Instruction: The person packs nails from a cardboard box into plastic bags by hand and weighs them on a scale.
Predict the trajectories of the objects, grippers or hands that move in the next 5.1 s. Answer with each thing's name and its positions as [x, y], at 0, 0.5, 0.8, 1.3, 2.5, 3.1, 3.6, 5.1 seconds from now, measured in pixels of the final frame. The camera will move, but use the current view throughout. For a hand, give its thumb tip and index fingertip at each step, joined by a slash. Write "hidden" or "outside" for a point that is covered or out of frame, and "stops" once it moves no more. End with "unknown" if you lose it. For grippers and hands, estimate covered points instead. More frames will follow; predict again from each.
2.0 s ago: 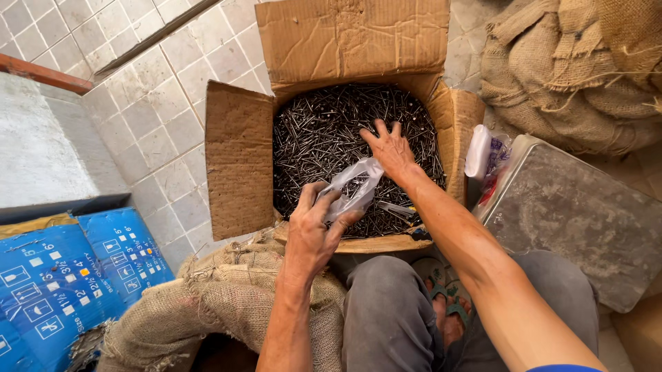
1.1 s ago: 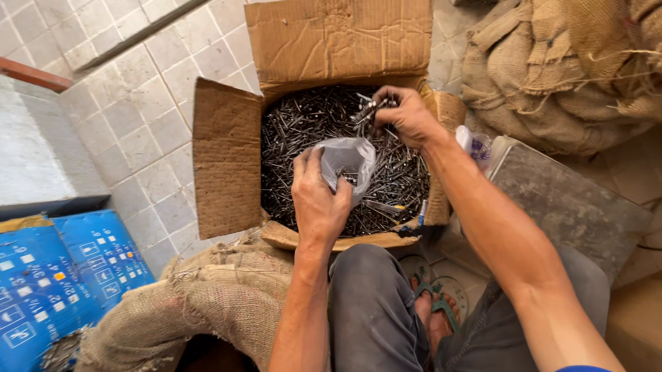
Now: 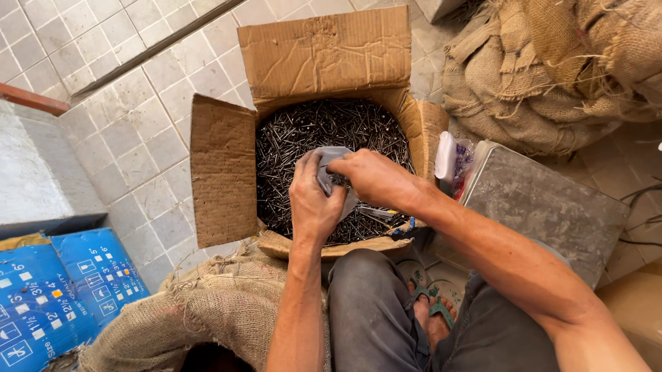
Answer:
clear plastic bag: [335, 178] [347, 186] [356, 182] [454, 174] [548, 216] [554, 218] [535, 210] [359, 201]
left hand: [337, 183]/[321, 150] [344, 161]/[328, 159] [355, 172]/[341, 181] [522, 225]/[504, 240] [533, 209]/[499, 194] [525, 204]/[458, 180] [555, 209]/[531, 223] [359, 208]/[355, 209]
right hand: [351, 174]/[327, 173] [361, 136]/[361, 125] [371, 140]/[361, 133] [452, 160]/[400, 171] [594, 201]/[605, 216] [608, 209]/[610, 226] [545, 199]/[546, 209] [370, 172]/[368, 179]

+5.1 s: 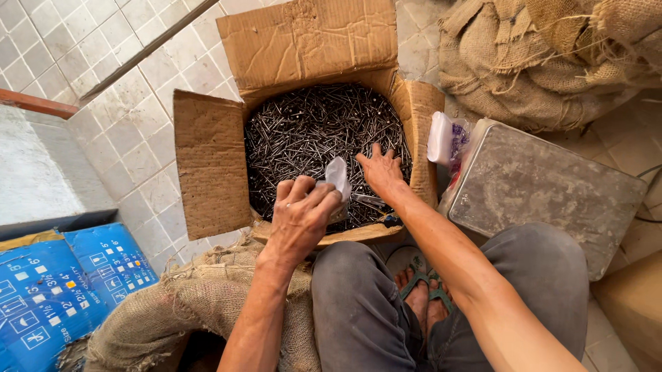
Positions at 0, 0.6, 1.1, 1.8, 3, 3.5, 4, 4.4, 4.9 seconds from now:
clear plastic bag: [335, 191] [336, 168] [332, 181] [331, 195] [334, 186] [330, 179] [324, 190] [387, 176] [555, 183]
handful of nails: hidden hidden [375, 106] [341, 147] hidden hidden hidden hidden hidden
left hand: [340, 198]/[336, 200] [331, 172]/[317, 154] [345, 143]/[343, 140] [345, 182]/[337, 170] [325, 142]/[333, 132] [321, 138]/[325, 128] [320, 205]/[307, 197] [372, 197]/[351, 200] [654, 256]/[593, 252]
right hand: [364, 160]/[364, 166] [371, 172]/[366, 166] [372, 114]/[381, 101] [340, 154]/[338, 141] [338, 168]/[328, 160] [343, 163]/[337, 163] [328, 202]/[326, 208] [397, 176]/[406, 135] [527, 179]/[495, 179]

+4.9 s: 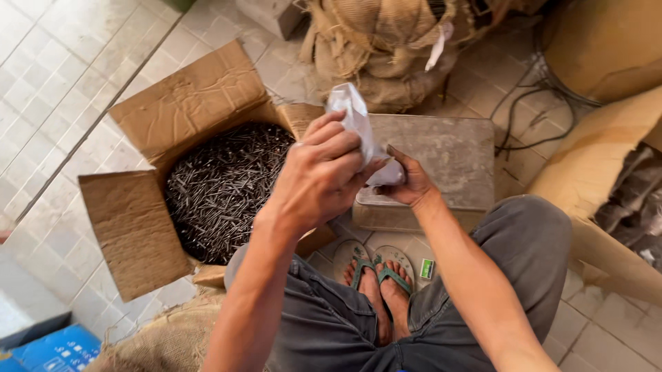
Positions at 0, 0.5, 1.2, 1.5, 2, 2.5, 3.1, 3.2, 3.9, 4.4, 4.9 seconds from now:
clear plastic bag: [362, 139] [426, 167] [417, 160] [417, 160] [408, 140] [240, 166] [231, 201] [242, 200] [240, 197] [245, 209] [216, 209]
left hand: [384, 160]/[357, 173] [404, 162]/[393, 166] [387, 168]/[365, 165] [378, 164]/[361, 161] [424, 157]/[409, 167] [207, 203]/[202, 171] [246, 206]/[248, 198] [251, 204]/[249, 195] [219, 202]/[214, 189] [222, 214]/[228, 210] [227, 207]/[218, 196]
right hand: [389, 147]/[370, 156] [438, 163]/[464, 146] [472, 155]/[490, 157] [463, 156]/[481, 157] [416, 140]/[395, 142] [302, 170]/[288, 160] [251, 211]/[267, 197] [257, 209]/[270, 195] [272, 197]/[265, 196] [267, 181]/[266, 185] [221, 189]/[225, 193]

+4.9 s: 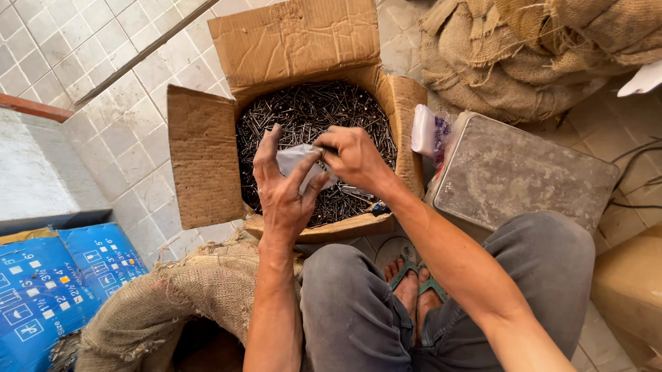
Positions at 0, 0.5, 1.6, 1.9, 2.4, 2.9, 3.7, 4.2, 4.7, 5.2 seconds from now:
clear plastic bag: [305, 167] [298, 165] [309, 169] [308, 169] [305, 165] [294, 164] [298, 167] [298, 168] [309, 177] [481, 169]
handful of nails: hidden hidden hidden hidden [339, 124] [301, 167] hidden hidden hidden hidden
left hand: [327, 172]/[316, 155] [279, 179]/[271, 164] [297, 183]/[288, 143] [298, 182]/[287, 145] [295, 179]/[284, 142] [294, 178]/[280, 139] [288, 178]/[277, 142] [285, 179]/[276, 141] [306, 167]/[302, 174] [512, 160]/[509, 163]
right hand: [314, 146]/[314, 151] [300, 125]/[303, 134] [349, 163]/[347, 150] [356, 160]/[354, 158] [343, 128]/[349, 121] [301, 167]/[296, 164] [326, 185]/[311, 185] [323, 162]/[315, 165] [317, 159]/[314, 160] [493, 153]/[457, 140]

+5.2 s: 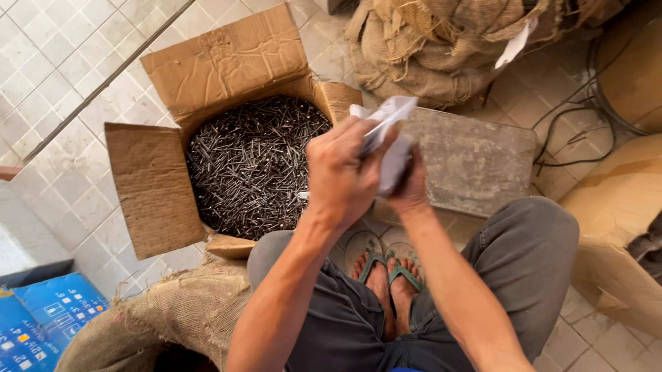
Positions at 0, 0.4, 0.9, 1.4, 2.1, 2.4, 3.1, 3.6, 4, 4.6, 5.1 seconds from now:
clear plastic bag: [388, 145] [473, 164] [464, 160] [464, 160] [437, 139] [433, 149] [484, 167] [501, 165] [497, 165] [494, 161] [472, 152]
left hand: [396, 129]/[395, 132] [454, 141]/[450, 150] [433, 142]/[403, 136] [433, 139]/[397, 128] [441, 163]/[435, 169] [415, 163]/[409, 171] [454, 171]/[437, 169] [475, 166]/[473, 157] [473, 157]/[470, 157] [466, 150]/[459, 149] [456, 144]/[454, 142]
right hand: [414, 134]/[384, 128] [493, 145]/[501, 159] [505, 160]/[515, 164] [505, 166]/[513, 173] [457, 147]/[474, 131] [452, 153]/[430, 148] [516, 172]/[539, 173] [520, 173]/[531, 174] [524, 172]/[534, 172] [531, 162]/[539, 159] [494, 146]/[497, 141]

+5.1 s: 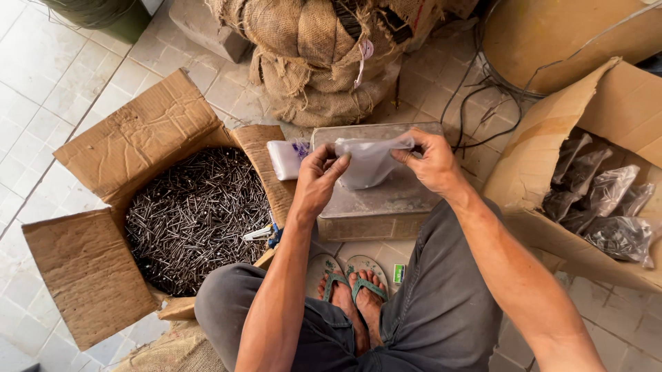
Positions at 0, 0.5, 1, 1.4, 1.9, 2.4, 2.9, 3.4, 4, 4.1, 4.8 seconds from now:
clear plastic bag: [368, 161] [377, 158] [375, 160] [377, 160] [379, 162] [377, 161] [382, 163] [377, 167] [377, 163] [378, 159] [379, 169]
left hand: [351, 158]/[350, 157] [358, 148]/[365, 164] [355, 152]/[360, 156] [349, 154]/[354, 145] [349, 154]/[353, 153] [351, 153]/[341, 136] [361, 163]/[365, 161] [350, 167]/[356, 161] [349, 158]/[355, 157] [353, 155]/[359, 155] [347, 168]/[352, 160]
right hand: [387, 151]/[389, 146] [390, 149]/[396, 141] [403, 149]/[416, 143] [405, 150]/[416, 143] [415, 144]/[427, 134] [403, 151]/[418, 148] [411, 141]/[411, 126] [411, 158]/[421, 154] [404, 152]/[406, 148] [400, 143]/[399, 143] [413, 155]/[398, 144]

